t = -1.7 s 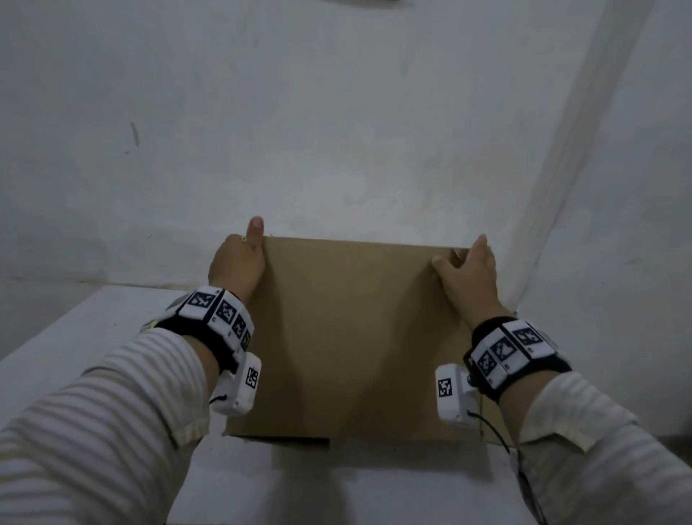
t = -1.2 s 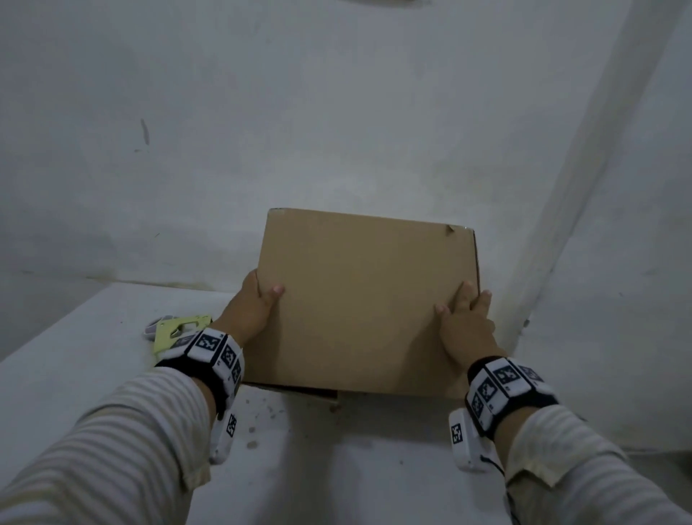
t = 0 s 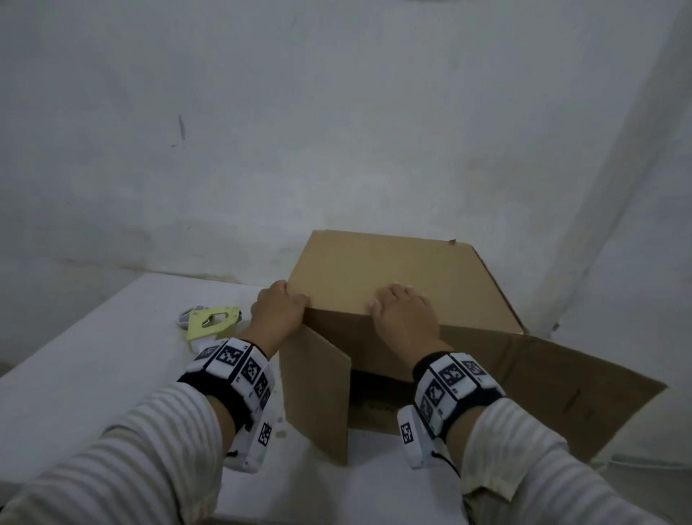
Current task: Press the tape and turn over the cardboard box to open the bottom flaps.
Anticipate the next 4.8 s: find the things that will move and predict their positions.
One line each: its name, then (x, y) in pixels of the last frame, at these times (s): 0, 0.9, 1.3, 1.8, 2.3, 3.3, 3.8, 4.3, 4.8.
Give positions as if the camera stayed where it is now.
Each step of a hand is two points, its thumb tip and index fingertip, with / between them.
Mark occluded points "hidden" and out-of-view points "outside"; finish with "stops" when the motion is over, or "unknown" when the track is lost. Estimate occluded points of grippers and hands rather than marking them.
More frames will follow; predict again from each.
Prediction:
brown cardboard box: (395, 325) (395, 332) (396, 333) (396, 331) (398, 333) (402, 339) (415, 353) (411, 344) (399, 335)
left hand: (305, 293)/(295, 296) (287, 334)/(281, 335) (255, 309)/(260, 309) (274, 295)/(271, 266) (316, 295)/(309, 276) (313, 296)/(308, 285) (293, 298)/(304, 289) (308, 294)/(301, 292) (305, 294)/(315, 282)
right hand: (374, 297)/(380, 290) (333, 298)/(339, 282) (335, 300)/(341, 283) (335, 303)/(342, 287) (356, 326)/(353, 305) (410, 386)/(419, 391) (466, 390)/(481, 397) (439, 284)/(476, 251) (404, 316)/(413, 299)

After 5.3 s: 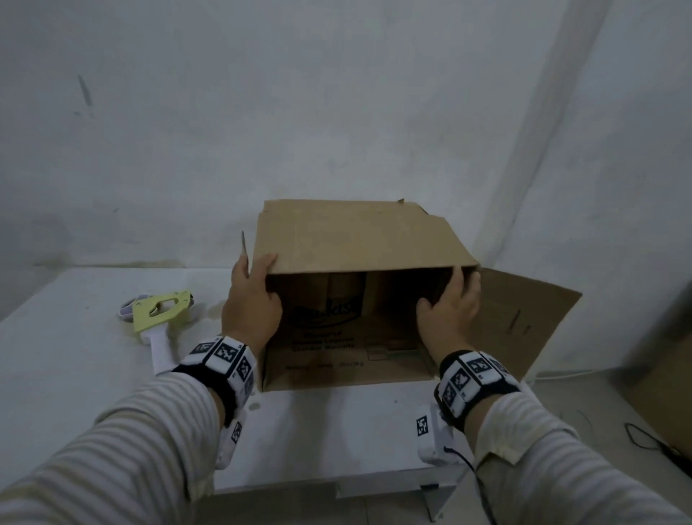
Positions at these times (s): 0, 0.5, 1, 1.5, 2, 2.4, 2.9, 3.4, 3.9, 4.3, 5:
brown cardboard box: (362, 292) (363, 286) (364, 289) (365, 288) (355, 277) (352, 286) (357, 293) (360, 287) (367, 285) (365, 276) (368, 261)
left hand: (268, 293)/(272, 255) (256, 301)/(267, 255) (263, 301)/(268, 252) (258, 259)/(263, 223) (252, 201)/(252, 166) (249, 252)/(226, 212) (257, 249)/(242, 221) (261, 270)/(256, 252) (289, 253)/(259, 254) (284, 246)/(262, 247) (288, 235)/(274, 236)
right hand: (425, 299)/(457, 267) (458, 293)/(493, 259) (459, 293)/(462, 282) (459, 276)/(460, 276) (461, 245)/(461, 227) (454, 281)/(459, 230) (450, 266)/(444, 259) (421, 291)/(437, 295) (437, 263)/(445, 277) (439, 258)/(443, 267) (437, 242)/(439, 249)

